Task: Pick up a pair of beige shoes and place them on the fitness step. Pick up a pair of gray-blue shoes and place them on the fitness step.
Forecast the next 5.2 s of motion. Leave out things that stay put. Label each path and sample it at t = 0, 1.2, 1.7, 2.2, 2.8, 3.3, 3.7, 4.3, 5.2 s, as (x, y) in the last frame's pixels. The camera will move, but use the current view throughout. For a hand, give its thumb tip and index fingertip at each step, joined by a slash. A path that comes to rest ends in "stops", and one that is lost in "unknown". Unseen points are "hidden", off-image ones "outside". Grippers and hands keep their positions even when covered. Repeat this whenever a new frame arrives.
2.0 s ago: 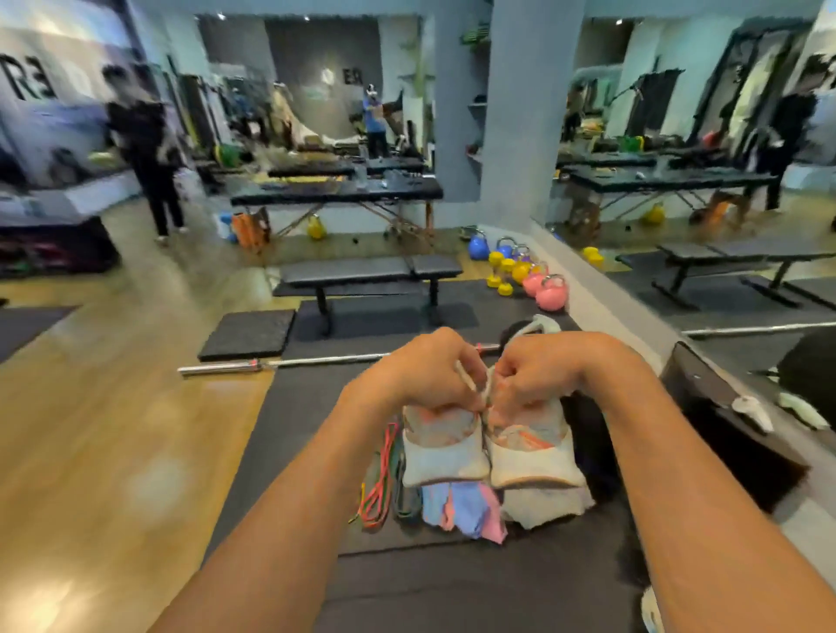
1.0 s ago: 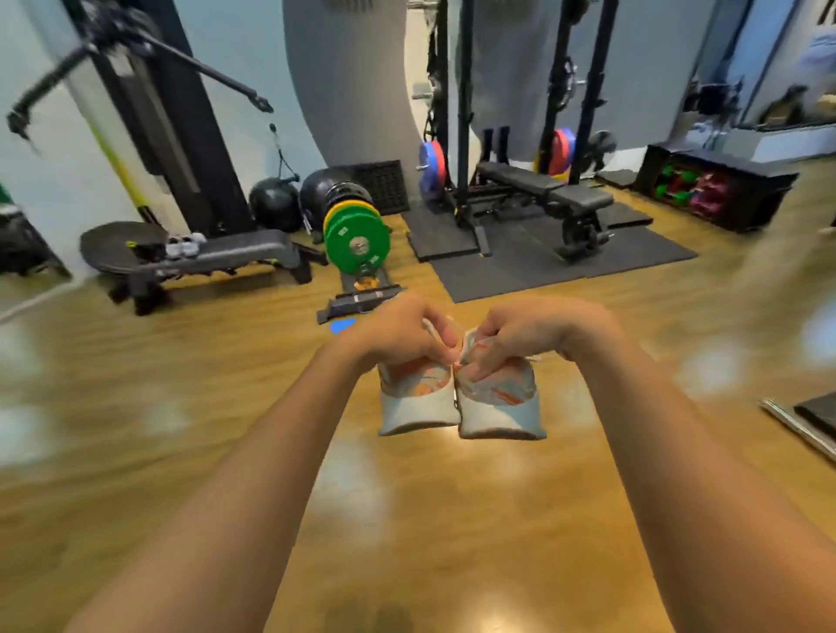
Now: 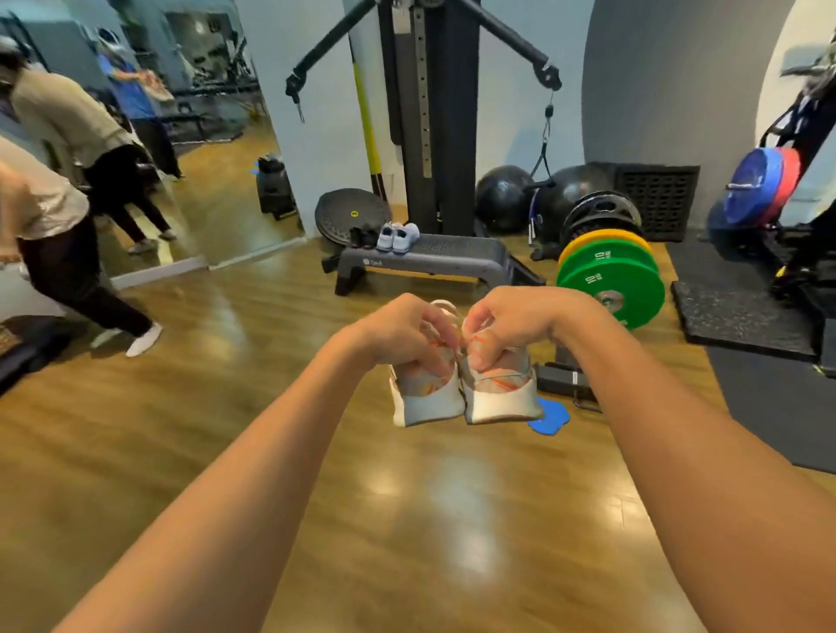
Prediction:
beige sneaker with orange trim: (426, 381) (371, 187) (400, 185) (421, 212) (424, 231) (423, 223) (419, 232) (419, 232) hidden
beige sneaker with orange trim: (499, 378) (393, 186) (415, 182) (434, 207) (438, 230) (436, 226) (433, 227) (433, 227) hidden
left hand: (448, 373)/(459, 350) (377, 191)/(378, 186) (402, 186)/(403, 189) (418, 220)/(423, 221) (420, 242)/(426, 241) (426, 230)/(427, 230) (433, 176)/(437, 180) (477, 84)/(485, 89) (569, 67)/(577, 76)
right hand: (472, 369)/(466, 350) (391, 188)/(389, 186) (415, 189)/(415, 182) (431, 211)/(432, 211) (435, 239)/(434, 238) (430, 234)/(432, 232) (440, 177)/(443, 178) (487, 93)/(491, 91) (552, 83)/(565, 84)

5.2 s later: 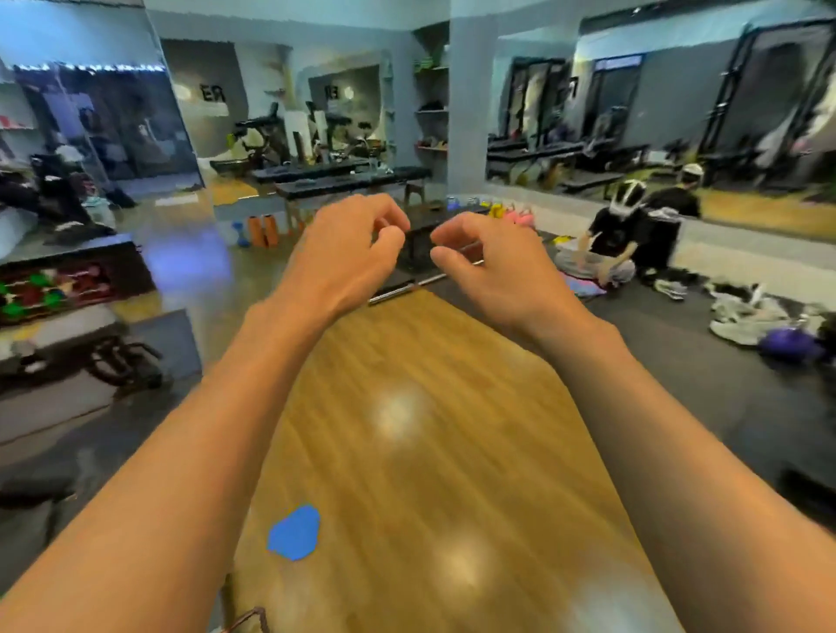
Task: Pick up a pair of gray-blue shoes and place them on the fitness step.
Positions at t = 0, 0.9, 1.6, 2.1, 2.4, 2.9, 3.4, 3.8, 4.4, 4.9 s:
left hand: (392, 226)/(409, 227) (695, 177)/(703, 178) (771, 156)/(777, 157) (794, 152)/(798, 153) (813, 153)/(817, 156) (805, 167)/(803, 171) (802, 204)/(802, 208) (769, 260)/(769, 263) (742, 304)/(742, 306) (730, 301)/(730, 303)
right hand: (430, 246)/(427, 237) (739, 181)/(737, 180) (803, 161)/(802, 161) (809, 158)/(808, 158) (826, 160)/(825, 161) (816, 174)/(813, 175) (808, 214)/(805, 216) (769, 269)/(767, 271) (742, 315)/(754, 319) (727, 307)/(733, 310)

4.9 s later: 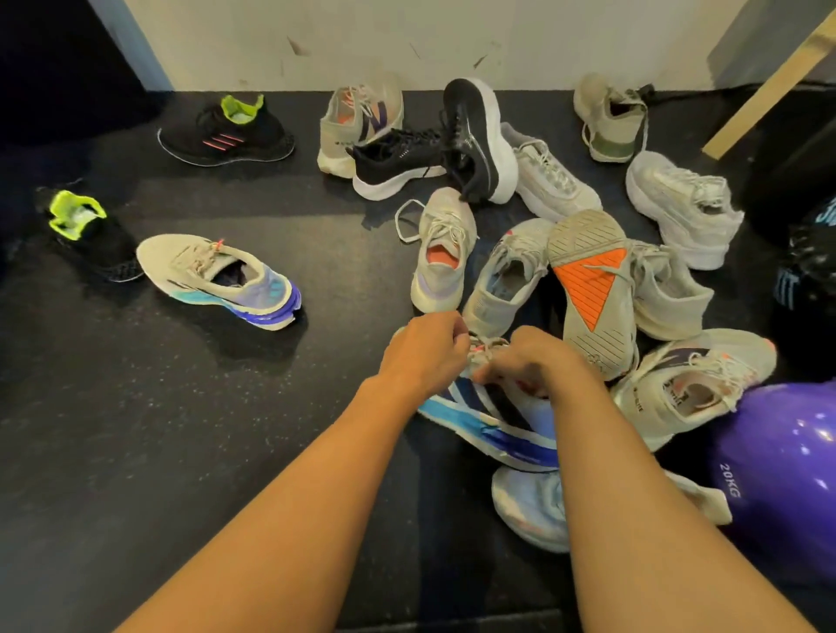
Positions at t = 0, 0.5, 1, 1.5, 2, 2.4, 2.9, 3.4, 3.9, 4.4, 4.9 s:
gray-blue running shoe: (483, 411) (237, 386) (253, 398) (221, 382) (215, 383) (193, 355) (248, 353) hidden hidden hidden hidden
gray-blue running shoe: (218, 279) (218, 279) (212, 277) (290, 329) (315, 329) (302, 290) (318, 318) (300, 305) hidden hidden hidden
left hand: (462, 331)/(465, 337) (227, 377)/(220, 366) (225, 409)/(206, 373) (174, 407)/(179, 363) (206, 401)/(211, 405) (163, 348)/(158, 357) (260, 402)/(250, 390) unknown
right hand: (470, 381)/(496, 373) (242, 374)/(250, 363) (234, 309)/(223, 286) (275, 355)/(278, 335) (290, 345)/(305, 337) (295, 286)/(289, 285) (309, 357)/(317, 327) unknown

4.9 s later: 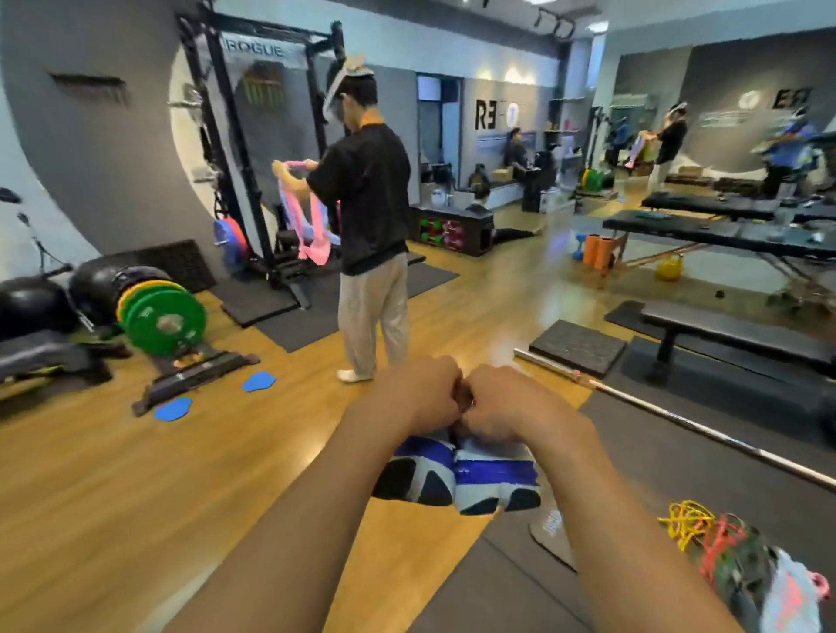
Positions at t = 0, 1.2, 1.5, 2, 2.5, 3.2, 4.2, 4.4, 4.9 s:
gray-blue running shoe: (418, 467) outside outside outside outside outside outside outside outside
gray-blue running shoe: (495, 474) (4, 320) outside outside outside outside (2, 332) outside outside
left hand: (458, 403)/(458, 397) outside outside outside outside outside outside outside outside
right hand: (454, 423)/(461, 414) outside/(8, 320) outside outside outside outside (2, 339)/(2, 339) outside outside

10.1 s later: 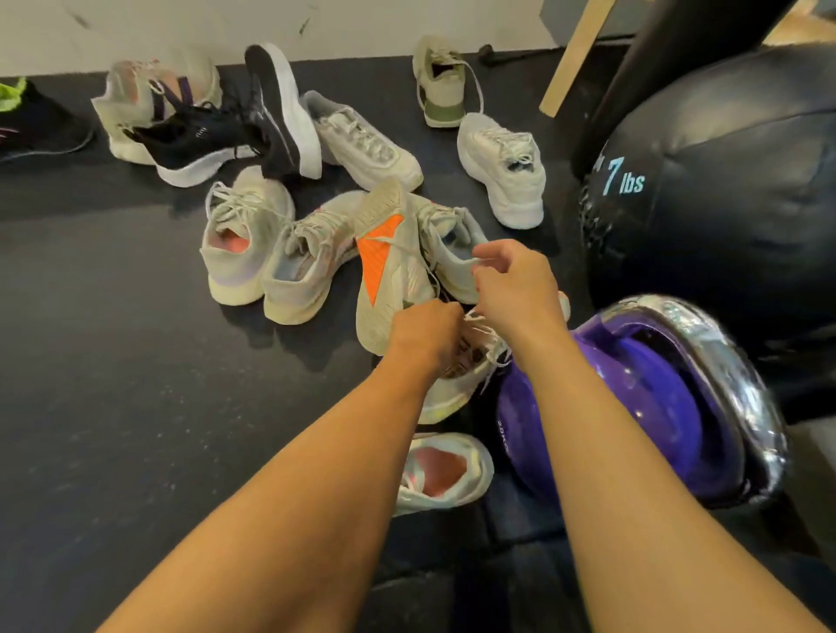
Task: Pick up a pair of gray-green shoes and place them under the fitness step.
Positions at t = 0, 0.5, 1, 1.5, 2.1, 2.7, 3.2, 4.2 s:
white sneaker with navy N logo: (468, 365) (291, 217) (220, 267) (189, 256) (152, 351) (130, 385) stops
gray-green sneaker with orange sole patch: (389, 265) (380, 285) (369, 276) (330, 231) (276, 274) (287, 317) (264, 205) (126, 242)
left hand: (450, 324)/(447, 317) (232, 257)/(238, 257) (156, 274)/(186, 283) (146, 300)/(147, 273) (109, 390)/(115, 382) (251, 281)/(205, 279) (251, 236)/(257, 232) (107, 222)/(87, 241)
right hand: (481, 269)/(468, 250) (425, 210)/(413, 204) (344, 311)/(400, 297) (332, 325)/(326, 302) (280, 352)/(278, 342) (288, 366)/(311, 346) (256, 300)/(247, 289) (137, 249)/(148, 246)

